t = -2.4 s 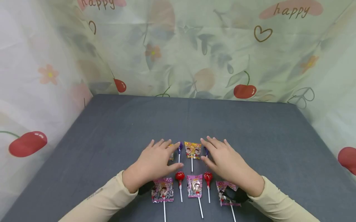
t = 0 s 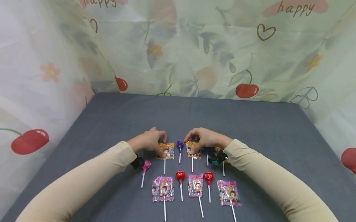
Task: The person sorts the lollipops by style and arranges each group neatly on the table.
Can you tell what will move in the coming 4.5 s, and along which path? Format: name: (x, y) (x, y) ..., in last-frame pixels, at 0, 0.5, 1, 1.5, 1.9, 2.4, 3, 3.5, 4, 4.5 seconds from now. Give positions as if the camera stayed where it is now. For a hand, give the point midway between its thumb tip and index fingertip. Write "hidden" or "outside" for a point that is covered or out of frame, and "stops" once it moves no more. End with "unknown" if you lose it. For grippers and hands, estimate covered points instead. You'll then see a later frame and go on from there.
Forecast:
flat lollipop in orange wrapper: (166, 152) (166, 151) (166, 150) (160, 116) (161, 118) (164, 121) stops
left hand: (166, 148) (165, 150) (165, 148) (159, 115) (158, 117) (160, 120) stops

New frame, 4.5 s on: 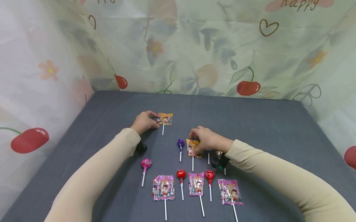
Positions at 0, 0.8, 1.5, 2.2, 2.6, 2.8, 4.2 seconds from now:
flat lollipop in orange wrapper: (194, 149) (197, 132) (182, 104) (179, 119) stops
right hand: (190, 146) (192, 128) (184, 100) (181, 115) stops

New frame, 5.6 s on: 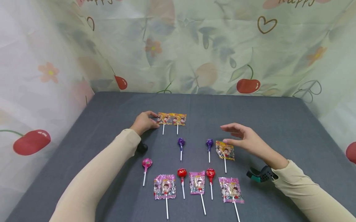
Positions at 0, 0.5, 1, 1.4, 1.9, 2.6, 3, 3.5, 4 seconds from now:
flat lollipop in orange wrapper: (225, 151) (225, 151) (225, 150) (227, 148) (230, 144) (226, 127) (214, 109) (196, 105) (193, 118)
right hand: (220, 134) (222, 146) (221, 149) (223, 145) (226, 139) (223, 122) (213, 104) (194, 100) (193, 112)

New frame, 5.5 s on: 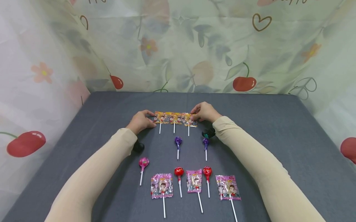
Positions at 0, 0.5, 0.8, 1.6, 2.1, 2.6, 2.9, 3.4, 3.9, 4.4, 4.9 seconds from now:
flat lollipop in pink wrapper: (228, 187) (228, 187) (228, 187) (228, 187) (228, 187) (228, 187) (227, 188) (227, 185) (226, 178) (222, 160) (216, 116)
right hand: (190, 116) (191, 116) (192, 109) (216, 124) (218, 164) (221, 183) (222, 186) (224, 180) (221, 173) (217, 155) (213, 113)

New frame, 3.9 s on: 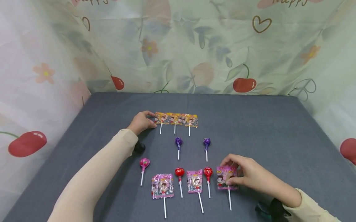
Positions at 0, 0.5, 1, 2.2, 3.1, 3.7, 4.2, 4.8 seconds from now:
flat lollipop in pink wrapper: (227, 178) (222, 160) (217, 117) (205, 120) stops
right hand: (222, 173) (217, 155) (214, 114) (203, 116) (203, 117) (203, 116) (200, 109) (190, 155)

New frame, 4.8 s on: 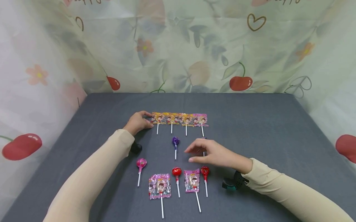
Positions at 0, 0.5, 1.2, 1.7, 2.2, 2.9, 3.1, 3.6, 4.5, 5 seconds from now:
flat lollipop in pink wrapper: (192, 181) (192, 181) (192, 180) (192, 176) (191, 171) (211, 129) (212, 120) (213, 116) (213, 119) (213, 120)
right hand: (187, 155) (188, 174) (190, 176) (188, 171) (187, 165) (206, 124) (209, 115) (211, 110) (211, 115) (212, 115)

